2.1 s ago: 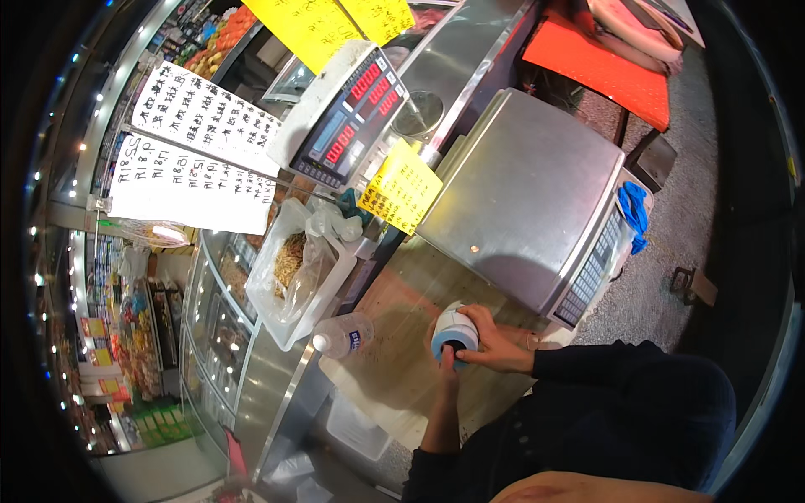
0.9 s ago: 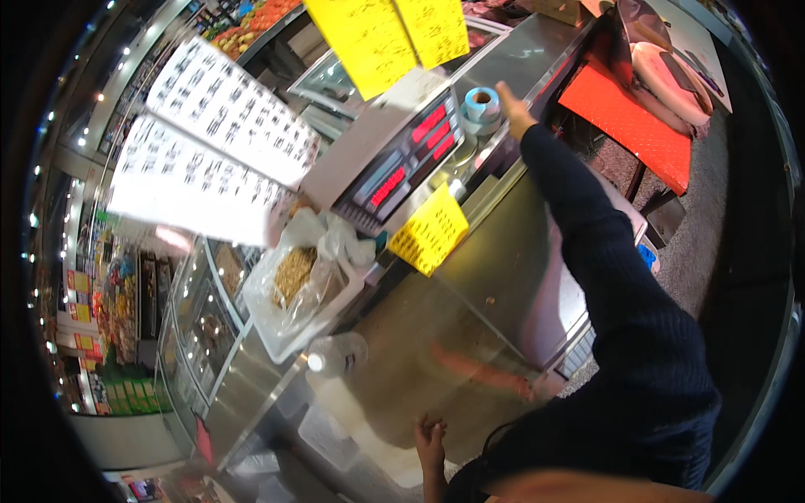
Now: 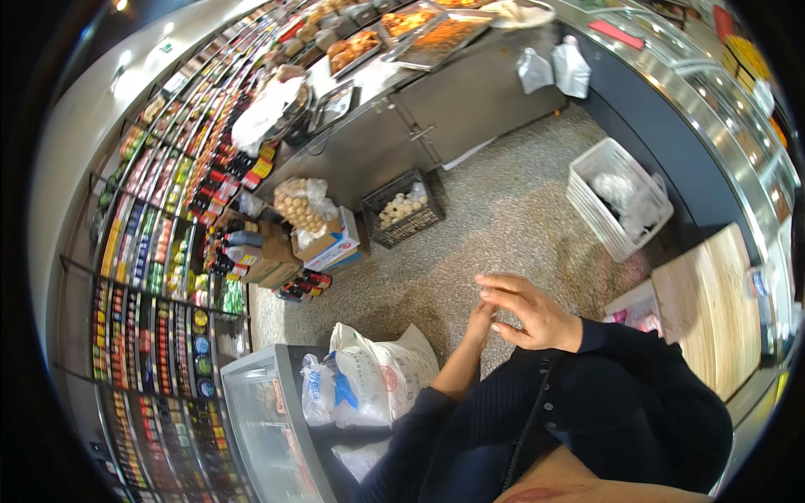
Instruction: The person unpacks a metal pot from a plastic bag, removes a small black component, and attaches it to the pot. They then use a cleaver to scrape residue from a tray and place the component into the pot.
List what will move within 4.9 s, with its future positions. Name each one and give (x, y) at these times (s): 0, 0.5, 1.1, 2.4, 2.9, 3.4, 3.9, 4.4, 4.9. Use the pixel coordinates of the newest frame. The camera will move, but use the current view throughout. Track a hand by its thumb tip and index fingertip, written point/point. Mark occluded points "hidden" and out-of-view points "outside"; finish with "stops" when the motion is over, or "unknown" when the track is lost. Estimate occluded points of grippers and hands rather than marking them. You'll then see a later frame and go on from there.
black power cord with plug: hidden (308, 148) (308, 148) (264, 195) (323, 199) (299, 175) (351, 146) (365, 149) (334, 167)
large crumpled clear plastic bag: (267, 113) (267, 113) (267, 113) (268, 103) (247, 94) (255, 80) (282, 97) (285, 95) (283, 78)
printed instruction booklet: hidden hidden hidden hidden hidden hidden hidden (289, 109) (286, 77)
left hand: (492, 296)/(499, 290) (357, 229)/(362, 224) (311, 195)/(317, 192) (232, 164)/(233, 163) (280, 182)/(281, 181) (257, 160)/(255, 159) (254, 150)/(249, 153) (255, 157)/(256, 155) (237, 126)/(243, 125)
right hand: (500, 327)/(484, 296) (498, 204)/(503, 201) (347, 119)/(352, 124) (276, 110)/(263, 97) (257, 76)/(255, 75) (253, 55)/(252, 53) (306, 72)/(309, 71) (302, 66)/(299, 70) (312, 40)/(309, 42)

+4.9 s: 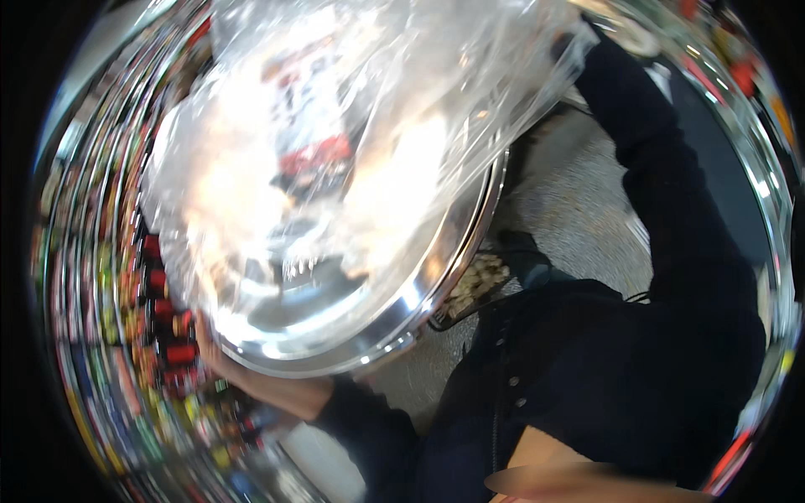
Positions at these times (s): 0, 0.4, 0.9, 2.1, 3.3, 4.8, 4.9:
clear plastic water bottle: hidden hidden hidden (786, 306) (723, 459) hidden hidden
large steel electric pot: (352, 233) (669, 272) (752, 339) (770, 329) (777, 339) stops
round steel pot lid: (346, 207) (670, 263) (754, 341) (773, 329) (780, 340) stops
black power cord with plug: (472, 312) (604, 330) (657, 388) hidden (718, 331) (718, 362) (719, 361)
large crumpled clear plastic bag: (352, 126) (707, 233) (760, 343) (768, 329) (780, 323) stops
printed instruction booklet: (308, 107) (599, 175) (742, 310) hidden (763, 286) hidden hidden
left hand: (201, 306)/(210, 285) (501, 152)/(505, 142) (737, 253)/(739, 243) (765, 307)/(762, 300) (748, 261)/(743, 262) (736, 394)/(734, 390) (734, 397)/(733, 393)
right hand: outside/(440, 1) (769, 228)/(765, 212) (763, 399)/(767, 390) (786, 308)/(787, 302) (702, 467)/(700, 472) (744, 408)/(745, 399) (745, 405)/(745, 395)

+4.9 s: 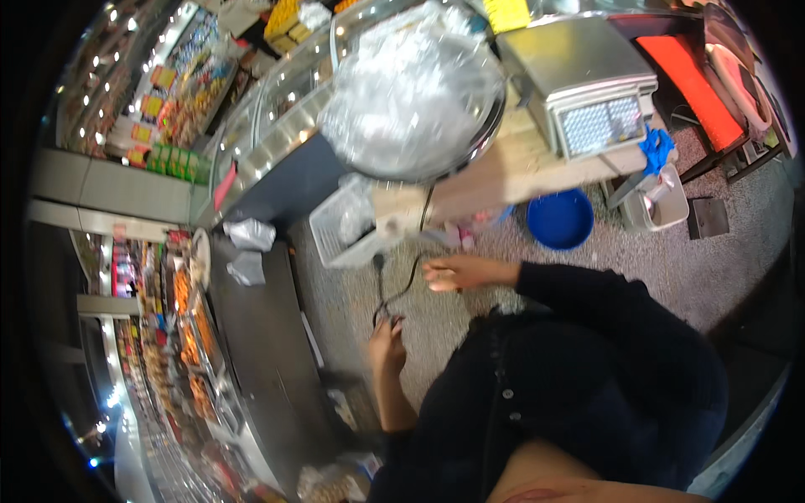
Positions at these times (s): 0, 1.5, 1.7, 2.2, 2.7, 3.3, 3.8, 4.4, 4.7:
large steel electric pot: (419, 107) (419, 107) (423, 120) (404, 136) (394, 147) (395, 153) stops
round steel pot lid: (416, 101) (416, 101) (421, 112) (402, 130) (391, 142) stops
black power cord with plug: (405, 287) (513, 279) (509, 284) (482, 190) (491, 159) (452, 36) (447, 58) (475, 88) (428, 45)
large crumpled clear plastic bag: (409, 94) (409, 94) (415, 106) (389, 139) (378, 153) (385, 145) (385, 145) (388, 163) (393, 178)
printed instruction booklet: hidden hidden hidden (384, 159) (402, 153) (406, 147) (406, 147) (406, 147) (441, 103)
left hand: (397, 326)/(398, 320) (321, 158)/(317, 149) (329, 125)/(326, 118) (317, 179)/(322, 178) (366, 240)/(383, 234) (360, 252)/(382, 249) (329, 191)/(341, 185) (322, 222)/(298, 208) (350, 195)/(342, 175)
right hand: (445, 279)/(437, 266) (519, 265)/(533, 277) (528, 250)/(530, 257) (490, 149)/(489, 136) (531, 87)/(523, 77) outside outside (454, 64)/(456, 61) (410, 176)/(369, 141)

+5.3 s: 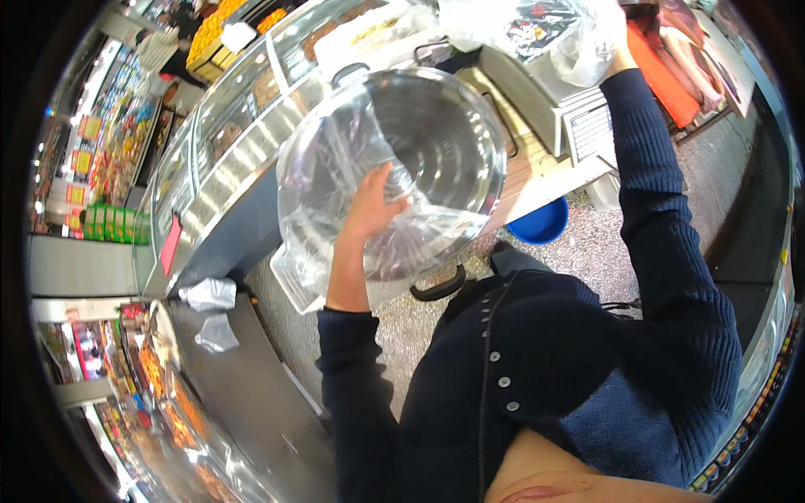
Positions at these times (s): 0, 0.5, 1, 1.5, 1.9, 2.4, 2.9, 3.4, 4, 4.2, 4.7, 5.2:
round steel pot lid: (392, 174) (394, 181) (383, 194) (514, 108) (642, 71) (623, 59) (560, 41) (543, 94) (394, 161) (392, 166) (383, 170) (388, 174)
large crumpled clear plastic bag: (541, 31) (531, 48) (504, 78) (504, 78) (504, 78) (504, 78) (504, 78) (504, 78) (504, 78) (504, 78) (512, 60) (526, 8)
thin clear plastic cover: (358, 207) (354, 187) (329, 216) (220, 306) (268, 335) (390, 144) (446, 181) (311, 261) (309, 277) stops
printed instruction booklet: (535, 25) hidden hidden hidden hidden hidden hidden hidden hidden hidden hidden (485, 57)
left hand: (407, 202)/(389, 164) (383, 238)/(376, 238) (298, 264)/(285, 273) (204, 353)/(209, 350) (249, 327)/(247, 329) (384, 168)/(367, 153) (425, 197)/(423, 182) (293, 298)/(291, 300) (292, 180)/(279, 166) (305, 194)/(280, 182) (311, 172)/(292, 150) (469, 36)/(454, 24)
right hand: (557, 5)/outside (540, 59)/(541, 47) (435, 119)/(442, 107) (640, 53)/(629, 35) (711, 149)/(708, 146) (682, 136)/(681, 131) (650, 110)/(646, 106) (626, 185)/(623, 181) (476, 177)/(500, 164) (501, 154)/(537, 128) (520, 30)/(517, 32) outside

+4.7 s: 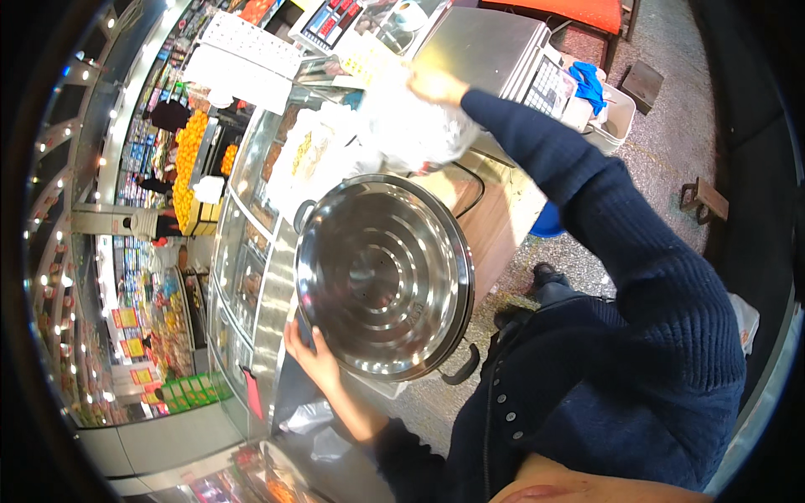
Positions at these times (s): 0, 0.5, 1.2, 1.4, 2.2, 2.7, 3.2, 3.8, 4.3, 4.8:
large crumpled clear plastic bag: (413, 123) (375, 84) (340, 296) (325, 310) (369, 303) (366, 294) (366, 294) (381, 278) (415, 227) (453, 269)
printed instruction booklet: hidden (384, 149) (329, 321) (328, 327) (374, 320) (342, 295) (330, 299) (437, 207) (491, 234) (373, 164)
black lid handle: hidden (422, 158) hidden hidden (393, 264) (368, 253) (387, 281) (485, 213) (523, 223) (428, 151)
left hand: (319, 326)/(296, 317) (354, 147)/(339, 139) (349, 356)/(312, 329) (358, 327)/(351, 310) (417, 368)/(421, 341) (349, 310)/(340, 304) (308, 313)/(324, 321) (341, 309)/(308, 298) (482, 270)/(491, 257) (433, 230)/(436, 185)
right hand: (402, 85)/(403, 84) outside/(372, 4) (346, 181)/(347, 140) (310, 161)/(301, 131) (394, 202)/(375, 196) (378, 251)/(373, 253) (374, 278)/(371, 288) (460, 206)/(456, 178) (495, 209)/(487, 205) (413, 155)/(412, 154)

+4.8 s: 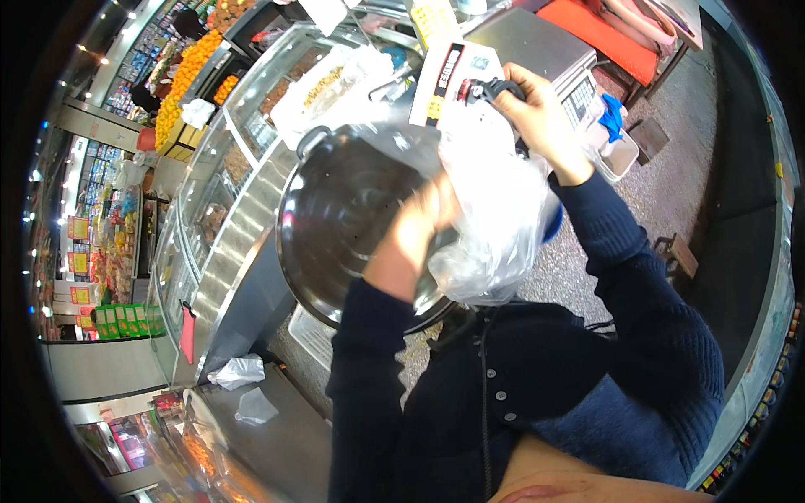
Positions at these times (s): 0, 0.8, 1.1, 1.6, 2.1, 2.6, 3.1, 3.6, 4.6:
large crumpled clear plastic bag: (491, 214) (278, 353) (314, 336) stops
printed instruction booklet: (453, 86) (502, 142) hidden hidden hidden hidden hidden hidden hidden
black lid handle: (506, 96) (514, 126) (453, 215) (340, 294) (355, 326) (345, 341) (358, 350) (391, 286) (393, 289)
left hand: (494, 163)/(495, 131) (286, 375)/(287, 379) (299, 347)/(291, 351) (319, 302)/(306, 291) (324, 312)/(312, 307) (323, 345)/(329, 332) (334, 353)/(353, 345) (387, 325)/(367, 305) (370, 313)/(371, 323)
right hand: (489, 94)/(487, 94) (508, 107)/(505, 110) (451, 184)/(435, 174) (344, 289)/(333, 283) (346, 306)/(334, 307) (352, 350)/(343, 339) (366, 360)/(354, 345) (397, 245)/(384, 261) (386, 270)/(373, 257)

